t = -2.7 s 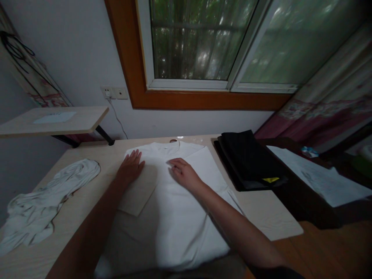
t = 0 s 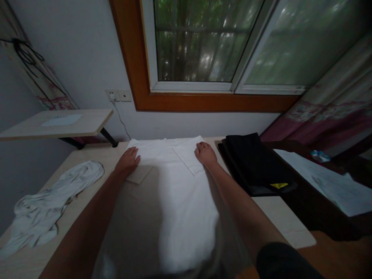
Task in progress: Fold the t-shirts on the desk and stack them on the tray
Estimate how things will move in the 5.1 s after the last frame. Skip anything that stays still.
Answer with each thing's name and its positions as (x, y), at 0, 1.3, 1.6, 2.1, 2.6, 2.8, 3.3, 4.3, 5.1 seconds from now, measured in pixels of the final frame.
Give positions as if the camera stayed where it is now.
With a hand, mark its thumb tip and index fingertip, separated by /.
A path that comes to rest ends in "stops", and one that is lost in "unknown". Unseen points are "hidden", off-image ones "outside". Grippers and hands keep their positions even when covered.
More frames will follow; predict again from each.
white t-shirt: (167, 198) (169, 201) (168, 202) (168, 193) (168, 187) (167, 187) (164, 189) (166, 195) (166, 195)
left hand: (139, 157)/(139, 150) (133, 181)/(134, 170) (132, 178)/(133, 168) (133, 165)/(134, 157) (133, 160)/(134, 152) (132, 162)/(133, 154) (155, 161)/(154, 151) (123, 188)/(127, 177) (121, 190)/(125, 180)
right hand: (197, 149)/(197, 145) (204, 168)/(202, 159) (203, 166)/(203, 158) (199, 155)/(198, 149) (196, 151)/(196, 144) (198, 152)/(197, 146) (167, 159)/(170, 148) (210, 170)/(207, 164) (213, 173)/(210, 165)

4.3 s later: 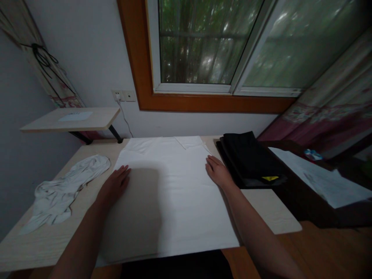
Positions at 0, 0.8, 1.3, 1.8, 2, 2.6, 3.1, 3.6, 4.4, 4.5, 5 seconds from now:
left hand: (128, 178)/(131, 170) (126, 180)/(129, 172) (116, 178)/(121, 171) (119, 177)/(122, 173) (122, 179)/(126, 174) (120, 185)/(123, 179) (124, 182)/(127, 174) (138, 159)/(138, 154) (135, 165)/(137, 160) (135, 166)/(137, 160) (133, 173)/(135, 166)
right hand: (208, 165)/(206, 159) (211, 167)/(209, 161) (214, 164)/(212, 162) (211, 165)/(209, 162) (208, 166)/(206, 163) (211, 173)/(207, 168) (208, 172)/(204, 165) (190, 155)/(190, 152) (192, 160)/(191, 156) (193, 161)/(191, 156) (195, 166)/(193, 161)

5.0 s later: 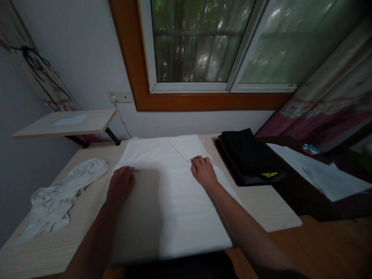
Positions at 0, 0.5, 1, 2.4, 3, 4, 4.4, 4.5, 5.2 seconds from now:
white t-shirt: (165, 193) (165, 197) (165, 200) (167, 203) (168, 204) (169, 202) (172, 201) (172, 201) (166, 198)
left hand: (132, 175)/(134, 168) (132, 184)/(133, 175) (130, 189)/(133, 180) (137, 180)/(139, 171) (138, 182)/(141, 172) (140, 178)/(142, 169) (140, 177)/(142, 169) (141, 176)/(142, 169) (182, 151)/(176, 146)
right hand: (194, 165)/(192, 161) (196, 172)/(194, 166) (197, 175)/(195, 170) (200, 169)/(198, 167) (202, 170)/(200, 167) (204, 167)/(203, 164) (213, 167)/(216, 161) (212, 167)/(215, 162) (183, 175)/(181, 167)

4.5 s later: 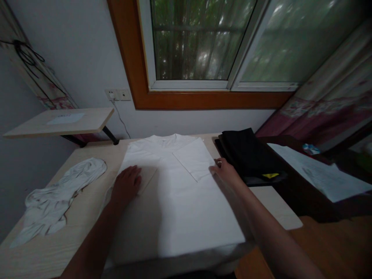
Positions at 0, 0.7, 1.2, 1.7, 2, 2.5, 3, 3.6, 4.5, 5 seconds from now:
white t-shirt: (171, 201) (165, 199) (161, 198) (160, 196) (151, 199) (141, 201) (137, 206) (137, 206) (150, 202) (162, 197)
left hand: (139, 176)/(141, 170) (181, 151)/(176, 146) (168, 148)/(168, 146) (160, 138)/(157, 130) (147, 133)/(146, 126) (137, 136)/(137, 130) (132, 143)/(132, 138) (131, 146)/(130, 142) (136, 147)/(136, 144) (147, 143)/(146, 140)
right hand: (212, 167)/(215, 162) (182, 176)/(180, 167) (180, 183)/(178, 171) (174, 176)/(170, 164) (145, 176)/(144, 165) (129, 178)/(128, 170) (118, 190)/(117, 183) (131, 191)/(131, 193) (180, 177)/(176, 171) (178, 176)/(180, 176)

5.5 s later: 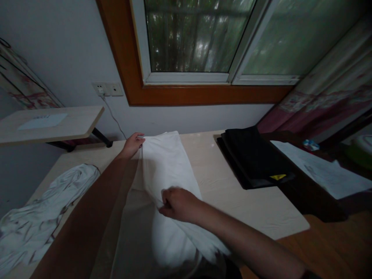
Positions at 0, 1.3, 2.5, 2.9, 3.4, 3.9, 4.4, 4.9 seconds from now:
white t-shirt: (160, 203) (162, 195) (164, 202) stops
left hand: (145, 140)/(144, 135) (144, 139)/(144, 135) (143, 143)/(141, 138) (143, 143)/(142, 139) (142, 143)/(142, 139) (141, 143)/(142, 139) (148, 144)/(151, 142) (151, 146)/(153, 140)
right hand: (162, 212)/(165, 205) (139, 228)/(130, 208) (170, 141)/(167, 141) (167, 141)/(164, 137) (166, 141)/(163, 137) (167, 139)/(165, 134) (163, 143)/(161, 139) (166, 142)/(165, 135)

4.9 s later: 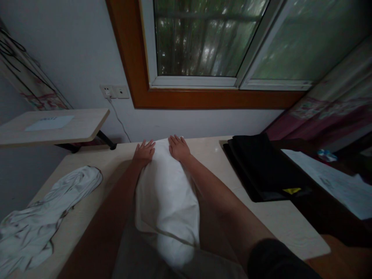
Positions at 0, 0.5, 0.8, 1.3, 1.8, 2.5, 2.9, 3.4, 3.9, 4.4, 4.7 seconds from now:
white t-shirt: (166, 209) (166, 210) (167, 212) (169, 212) (171, 200) (175, 201) (176, 199) (175, 195) (176, 201) (173, 205) (173, 206)
left hand: (154, 150)/(157, 144) (153, 159)/(156, 151) (145, 177)/(150, 170) (145, 179)/(151, 172) (149, 162)/(153, 155) (150, 169)/(153, 164) (149, 173)/(153, 165) (148, 165)/(152, 157) (143, 193)/(147, 191) (163, 210)/(171, 195) (160, 225)/(169, 224)
right hand: (170, 147)/(169, 139) (186, 172)/(184, 163) (188, 183)/(185, 174) (189, 175)/(185, 168) (186, 157)/(184, 151) (188, 168)/(186, 163) (191, 162)/(186, 163) (189, 163)/(187, 157) (214, 190)/(214, 189) (175, 234)/(173, 228) (185, 217)/(181, 218)

